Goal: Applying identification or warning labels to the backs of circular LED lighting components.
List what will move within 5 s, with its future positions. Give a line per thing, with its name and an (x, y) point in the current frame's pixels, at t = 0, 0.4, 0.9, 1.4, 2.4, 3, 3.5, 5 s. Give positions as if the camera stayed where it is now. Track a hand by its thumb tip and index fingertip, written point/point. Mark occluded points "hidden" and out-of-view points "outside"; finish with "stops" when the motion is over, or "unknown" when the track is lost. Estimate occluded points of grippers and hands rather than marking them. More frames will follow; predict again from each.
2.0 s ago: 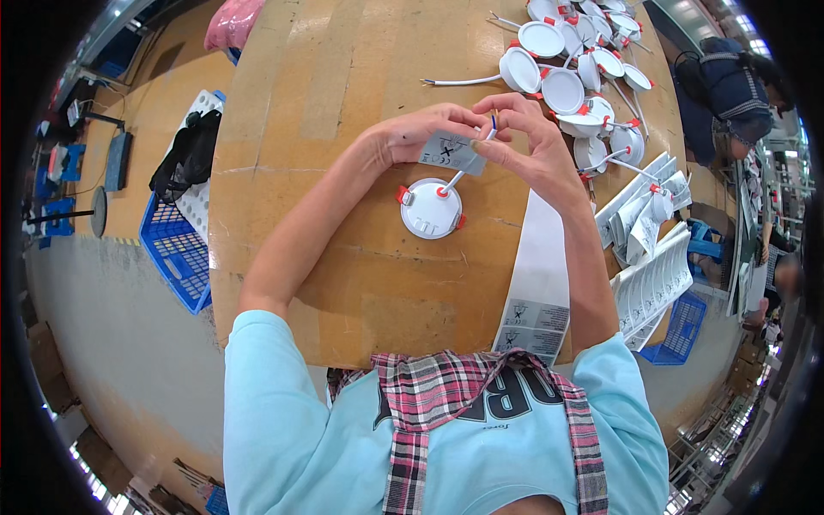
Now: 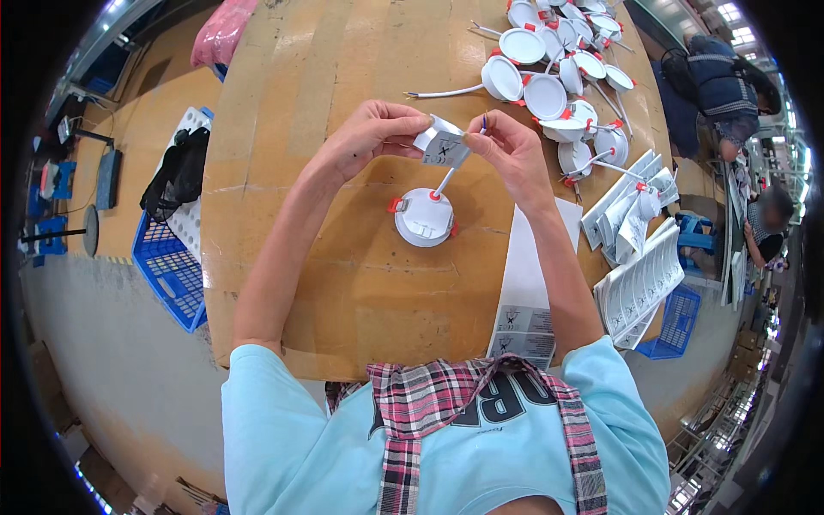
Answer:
white round LED downlight with cable: (424, 216) (424, 216) (424, 216) (423, 217) (427, 215) (428, 223) (439, 224) (441, 234)
left hand: (426, 117)/(431, 128) (426, 119)/(434, 129) (426, 118)/(434, 129) (432, 132)/(434, 137) (423, 131)/(425, 135) (418, 132)/(422, 135) (426, 127)/(428, 130) (432, 135)/(433, 142)
right hand: (467, 133)/(470, 139) (467, 131)/(469, 138) (465, 131)/(469, 140) (464, 131)/(469, 141) (474, 142)/(459, 124) (460, 158)/(461, 132) (466, 144)/(468, 135) (461, 153)/(466, 146)

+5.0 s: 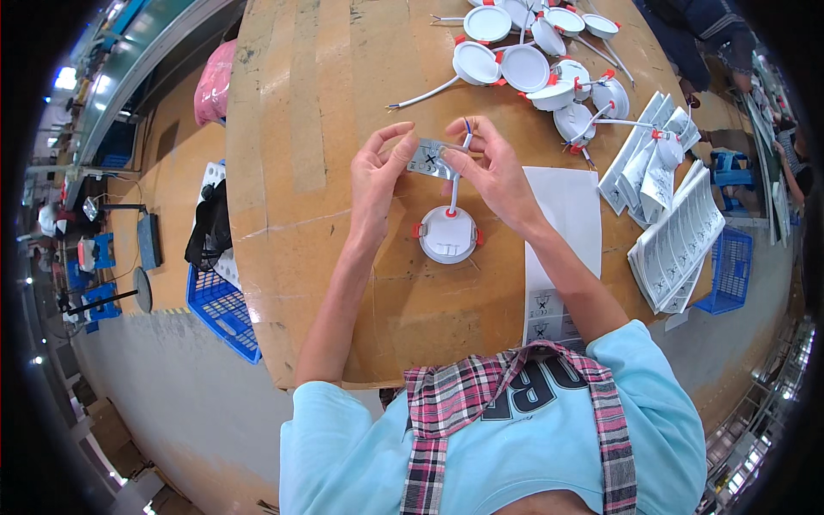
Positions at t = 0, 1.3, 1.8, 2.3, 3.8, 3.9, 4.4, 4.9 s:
white round LED downlight with cable: (448, 234) (474, 254) (382, 229) (368, 230) (342, 226) (339, 232) (333, 228) (333, 228)
silver warning label: (433, 158) (481, 163) (344, 158) (326, 164) (293, 168) stops
white round LED downlight with cable: (551, 95) (551, 95) (551, 95) (551, 95) (556, 94) (554, 85) (461, 234) (459, 239)
left hand: (416, 142)/(421, 148) (467, 275)/(481, 214) (402, 244)/(368, 203) (334, 190)/(323, 180) (360, 247)/(362, 224) (367, 246)/(365, 221) (481, 257)/(480, 197) (474, 243)/(453, 201)
right hand: (446, 153)/(452, 143) (495, 140)/(470, 138) (568, 117)/(545, 117) (602, 138)/(582, 135) (568, 87)/(566, 76) (570, 73)/(568, 63) (439, 197)/(434, 197) (453, 224)/(430, 220)

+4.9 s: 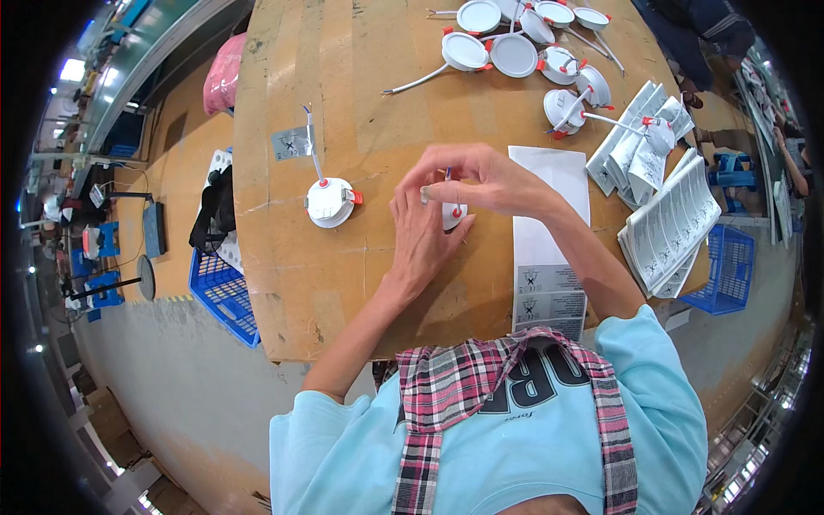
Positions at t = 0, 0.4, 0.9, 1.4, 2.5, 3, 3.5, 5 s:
white round LED downlight with cable: (447, 211) (433, 201) (421, 200) (421, 200) (421, 200) (421, 200) (421, 200) (419, 217)
silver warning label: (547, 278) (547, 278) (547, 278) (547, 278) (526, 263) (525, 264) (557, 272) (558, 256)
white label backing sheet: (546, 242) (546, 242) (546, 242) (543, 239) (542, 238) (544, 240) (536, 240) (529, 250)
left hand: (464, 220)/(443, 178) (452, 210)/(431, 171) (484, 267)/(470, 231) (506, 233)/(488, 202) (507, 244)/(495, 223) (507, 245)/(497, 225) (496, 238)/(488, 208) (442, 225)/(400, 199)
right hand: (437, 191)/(417, 189) (476, 114)/(447, 140) (570, 230)/(561, 224) (528, 262)/(532, 250) (522, 269)/(532, 262) (521, 271)/(532, 266) (562, 271)/(571, 269) (557, 199)/(555, 196)

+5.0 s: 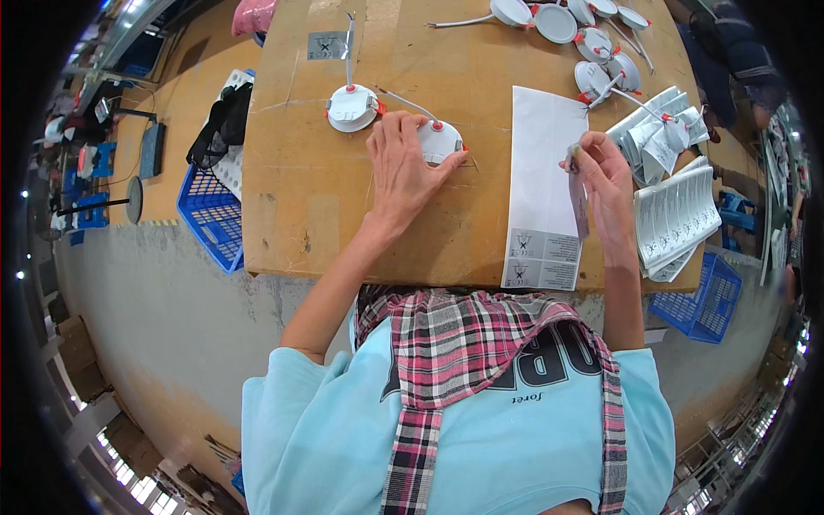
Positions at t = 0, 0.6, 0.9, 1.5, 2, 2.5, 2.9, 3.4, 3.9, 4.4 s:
silver warning label: (578, 193) (529, 90) (493, 93) (502, 109) (509, 125) (481, 132) (489, 116) (455, 108) (444, 91) (442, 91)
left hand: (460, 155)/(424, 122) (465, 160)/(434, 127) (468, 163)/(439, 128) (467, 170)/(438, 134) (460, 126)/(442, 109) (440, 128)/(439, 136) (395, 108)/(401, 93) (428, 103)/(428, 105) (416, 87)/(415, 89) (415, 86)/(414, 89)
right hand: (580, 149)/(578, 147) (409, 102)/(431, 87) (462, 79)/(477, 79) (460, 81)/(471, 89) (480, 70)/(474, 64) (511, 118)/(499, 105) (503, 116)/(508, 118) (481, 106)/(487, 110) (468, 86)/(477, 90) (465, 84)/(472, 88)

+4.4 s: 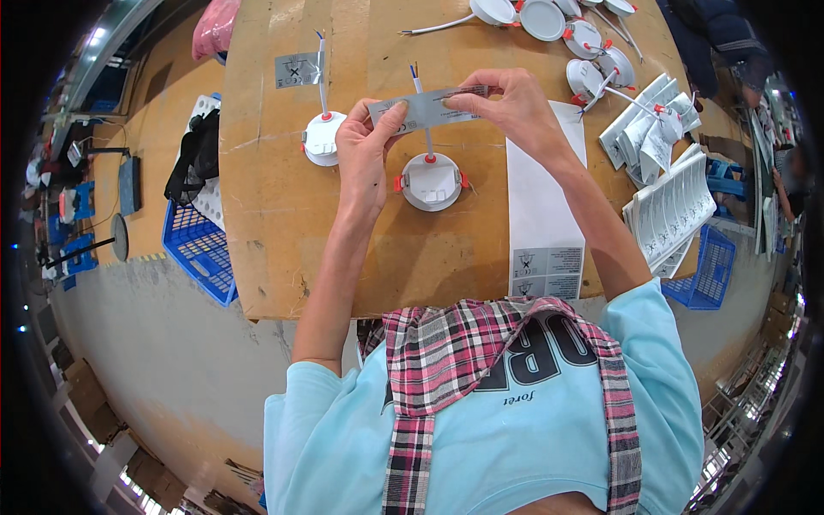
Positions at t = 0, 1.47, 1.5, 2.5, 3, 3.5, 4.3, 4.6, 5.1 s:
white round LED downlight with cable: (430, 182) (460, 177) (460, 177) (476, 194) (476, 189) (479, 180) stops
silver warning label: (429, 109) (480, 103) (477, 103) (483, 128) (477, 138) (488, 110) (496, 107) stops
left hand: (397, 107)/(397, 110) (470, 171)/(455, 151) (471, 171)/(455, 153) (459, 109)/(474, 94) (504, 96)/(526, 109) (478, 98)/(487, 100) (474, 99)/(484, 93) stops
right hand: (454, 101)/(461, 102) (488, 91)/(499, 98) (489, 92)/(501, 98) (490, 121)/(495, 112) (502, 132)/(504, 122) (510, 118)/(515, 110) (520, 99)/(519, 100) stops

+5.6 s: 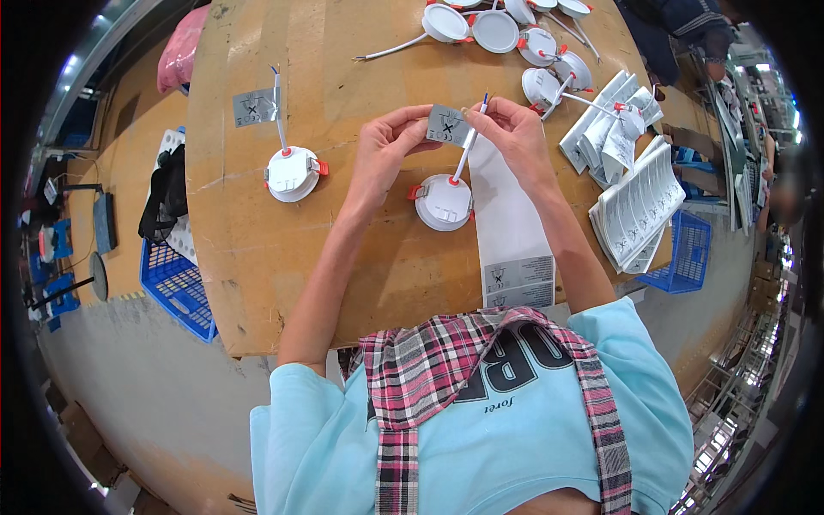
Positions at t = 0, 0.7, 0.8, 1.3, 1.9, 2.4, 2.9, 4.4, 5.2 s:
white round LED downlight with cable: (443, 202) (443, 202) (443, 202) (445, 201) (449, 202) (450, 201) (451, 203) (417, 213) (427, 180)
silver warning label: (449, 126) (446, 126) (445, 127) (439, 128) (440, 131) (439, 132) (444, 133) (416, 141) (430, 114)
left hand: (427, 120)/(439, 112) (427, 121)/(434, 111) (429, 124)/(432, 113) (421, 118)/(424, 121) (419, 119)/(424, 123) (426, 120)/(433, 124) (430, 123)/(434, 123) (406, 133)/(406, 142) (426, 152)/(414, 134)
right hand: (470, 115)/(468, 120) (467, 115)/(465, 120) (465, 115)/(464, 120) (457, 125)/(459, 120) (459, 126)/(456, 111) (457, 125)/(454, 112) (460, 125)/(457, 114) (436, 130)/(434, 144) (454, 113)/(453, 125)

